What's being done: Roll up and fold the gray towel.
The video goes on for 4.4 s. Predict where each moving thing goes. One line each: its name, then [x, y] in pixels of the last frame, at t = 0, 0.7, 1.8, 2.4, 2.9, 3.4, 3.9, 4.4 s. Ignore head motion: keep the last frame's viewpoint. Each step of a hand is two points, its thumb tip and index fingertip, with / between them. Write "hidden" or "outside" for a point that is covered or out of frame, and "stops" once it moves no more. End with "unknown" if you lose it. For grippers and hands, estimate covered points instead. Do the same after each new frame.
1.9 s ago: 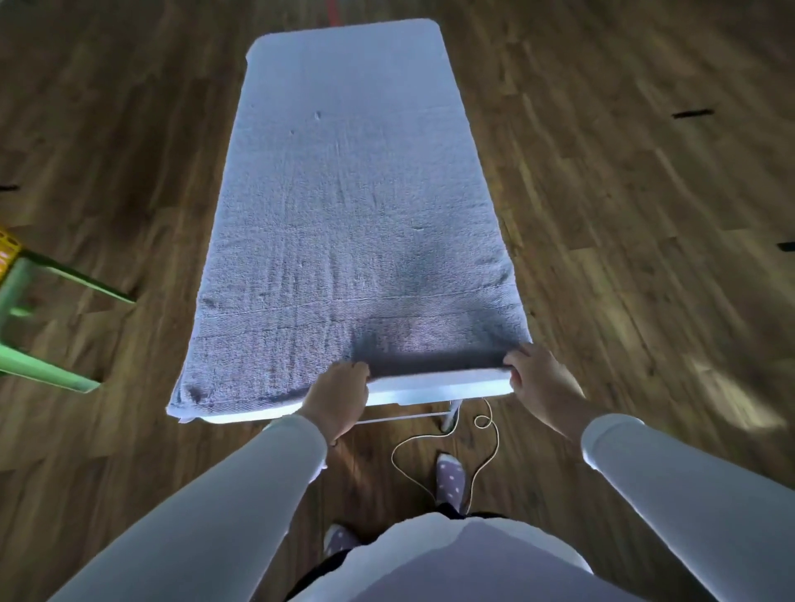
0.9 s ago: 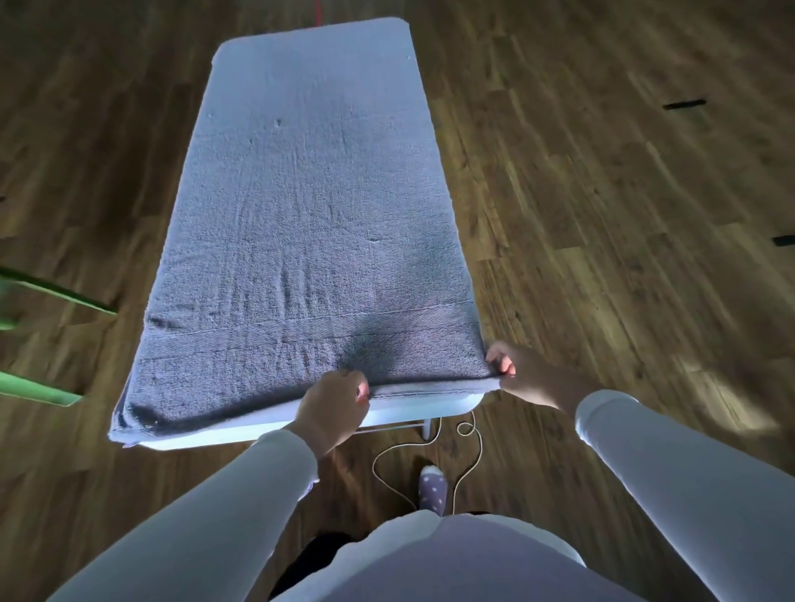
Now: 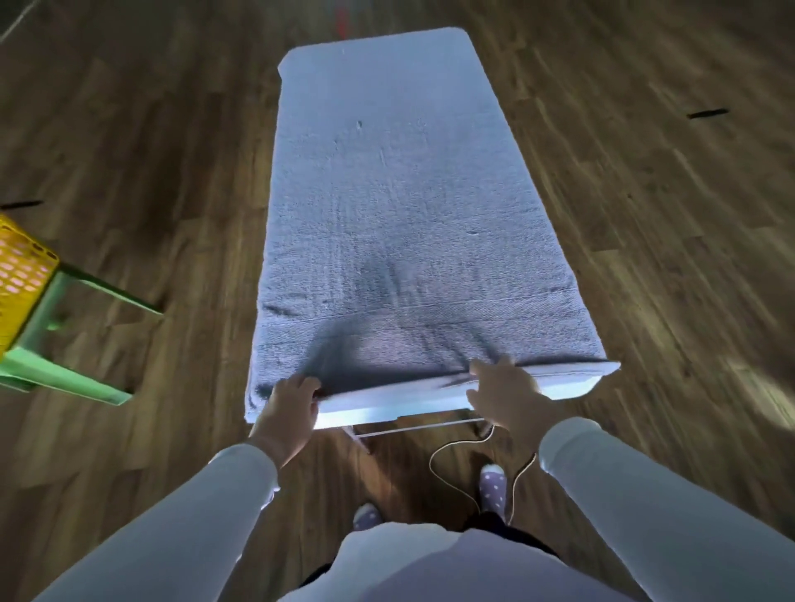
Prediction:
gray terry towel: [404, 223] [387, 224] [414, 209] [433, 205] [436, 202] [416, 205] [401, 209] [395, 209]
left hand: [315, 404]/[317, 385] [255, 396]/[247, 373] [434, 379]/[434, 352] [437, 357]/[428, 349] [428, 365]/[421, 345] [309, 387]/[315, 369] [268, 385]/[264, 382] [295, 376]/[297, 368]
right hand: [476, 391]/[472, 371] [454, 378]/[480, 357] [511, 371]/[496, 359] [618, 345]/[609, 347] [548, 338]/[535, 333] [473, 383]/[454, 359] [456, 374]/[443, 345] [451, 377]/[442, 346]

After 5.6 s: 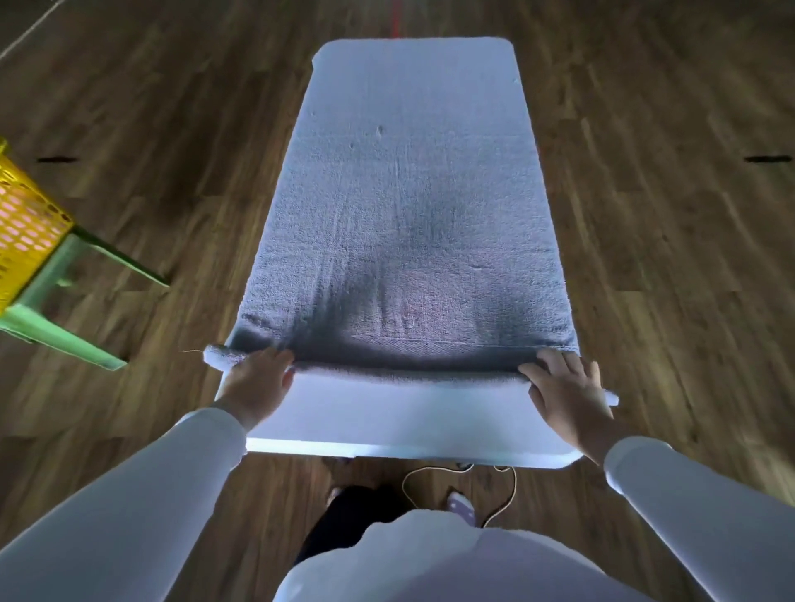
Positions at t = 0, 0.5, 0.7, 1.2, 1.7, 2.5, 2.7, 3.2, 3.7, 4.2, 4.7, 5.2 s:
gray terry towel: [410, 217] [405, 207] [404, 204] [402, 203] [401, 201] [402, 205] [403, 205] [405, 206] [406, 214] [405, 217] [405, 215] [404, 224]
left hand: [291, 371]/[286, 366] [292, 374]/[291, 353] [289, 345]/[287, 346] [293, 373]/[295, 351] [308, 331]/[306, 328] [316, 331]/[313, 330] [315, 338]/[315, 323] [326, 335]/[321, 317] [321, 321]/[316, 304] [334, 325]/[318, 324] [325, 317]/[319, 300] [335, 323]/[326, 310]
right hand: [541, 397]/[530, 373] [529, 392]/[528, 371] [523, 363]/[526, 371] [522, 392]/[519, 364] [527, 347]/[522, 335] [517, 339]/[514, 332] [512, 347]/[513, 329] [509, 337]/[509, 327] [512, 323]/[518, 319] [499, 338]/[511, 341] [508, 328]/[507, 313] [503, 339]/[511, 317]

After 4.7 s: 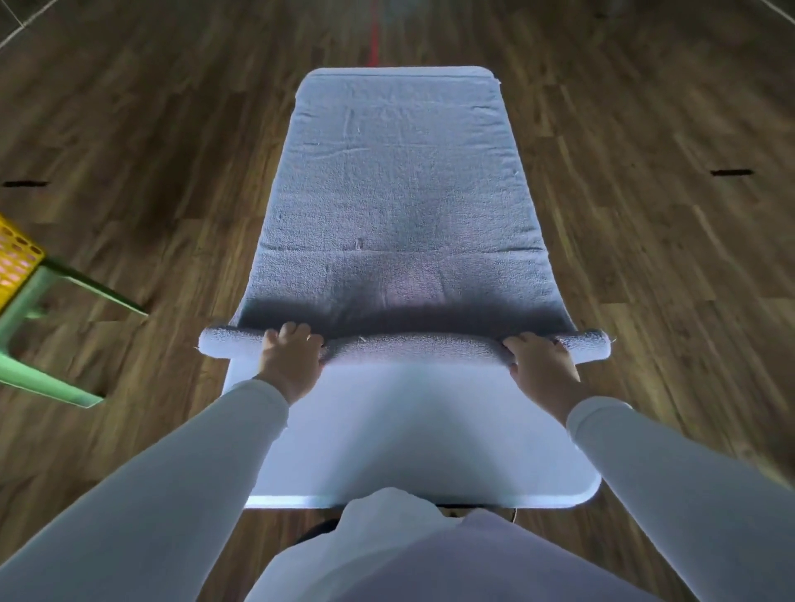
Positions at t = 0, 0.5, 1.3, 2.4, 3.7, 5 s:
gray terry towel: [402, 248] [402, 257] [404, 268] [402, 281] [405, 293] [398, 318]
left hand: [322, 357]/[315, 338] [333, 363]/[323, 349] [317, 363]/[306, 347] [335, 364]/[321, 352] [322, 359]/[312, 345] [334, 373]/[317, 366]
right hand: [511, 361]/[508, 344] [506, 373]/[513, 348] [513, 350]/[512, 339] [492, 356]/[503, 348] [510, 362]/[512, 355] [505, 369]/[511, 366]

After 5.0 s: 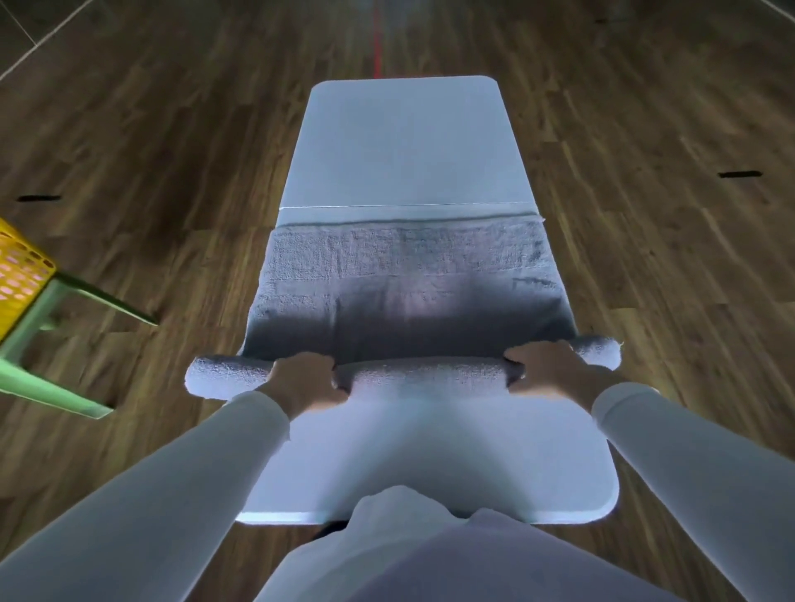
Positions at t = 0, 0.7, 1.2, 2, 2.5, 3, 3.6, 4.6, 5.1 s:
gray terry towel: [407, 329] [409, 347] [412, 346] [417, 357] [420, 354] [415, 307] [414, 316] [421, 428] [419, 435]
left hand: [344, 386]/[326, 378] [343, 382]/[333, 372] [337, 375]/[326, 369] [333, 347]/[329, 331] [328, 354]/[323, 335] [329, 325]/[331, 287] [332, 314]/[341, 292] [318, 420]/[317, 357] [336, 449]/[333, 385]
right hand: [517, 380]/[522, 376] [524, 375]/[523, 378] [526, 375]/[529, 372] [523, 346]/[524, 343] [521, 354]/[523, 349] [505, 317]/[505, 291] [502, 326]/[491, 299] [480, 401]/[480, 343] [429, 381]/[414, 351]

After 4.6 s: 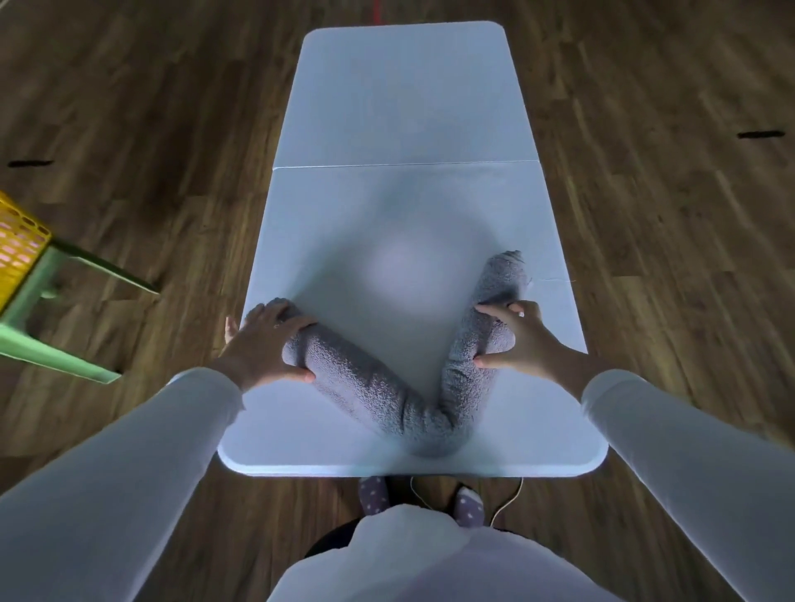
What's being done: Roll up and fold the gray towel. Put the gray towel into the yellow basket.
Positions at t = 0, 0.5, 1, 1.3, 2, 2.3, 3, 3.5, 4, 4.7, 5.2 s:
gray terry towel: [416, 391] [417, 397] [386, 404] [395, 396] [404, 381] [369, 399] outside outside outside outside outside
left hand: [314, 382]/[313, 322] [333, 410]/[329, 349] [312, 424]/[306, 331] [326, 415]/[333, 326] [366, 439]/[351, 366] [317, 464]/[306, 403] outside outside outside outside outside
right hand: [475, 365]/[477, 307] [425, 346]/[410, 315] [381, 383]/[348, 376] [402, 383]/[378, 364] [481, 388]/[421, 321] [437, 392]/[397, 346] [48, 578]/outside outside outside outside outside

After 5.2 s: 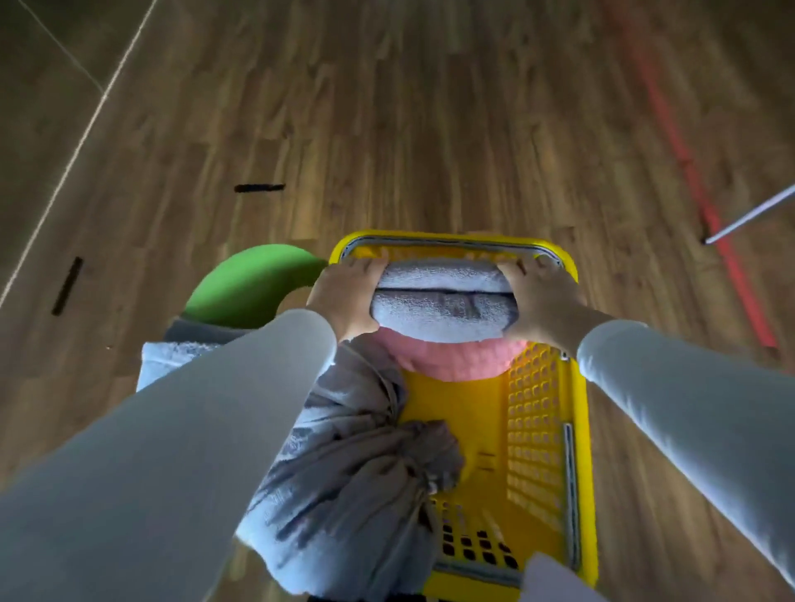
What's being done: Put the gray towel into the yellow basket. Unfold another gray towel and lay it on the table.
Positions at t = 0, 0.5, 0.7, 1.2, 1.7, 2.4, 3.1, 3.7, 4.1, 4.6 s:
gray terry towel: [441, 299] [443, 310] [444, 310] [428, 308] [437, 318] [437, 318] hidden hidden hidden hidden
crumpled gray towel: [360, 515] [360, 515] [360, 515] [360, 515] [343, 521] [323, 548] outside hidden outside outside
left hand: [374, 326]/[384, 265] [376, 307]/[397, 264] [374, 297]/[393, 263] [358, 319]/[357, 285] [327, 486]/[337, 448] [294, 559]/[275, 561] unknown
right hand: [502, 338]/[500, 263] [493, 335]/[495, 274] [495, 339]/[497, 272] [466, 344]/[469, 315] [394, 497]/[403, 468] [369, 573]/[373, 563] unknown

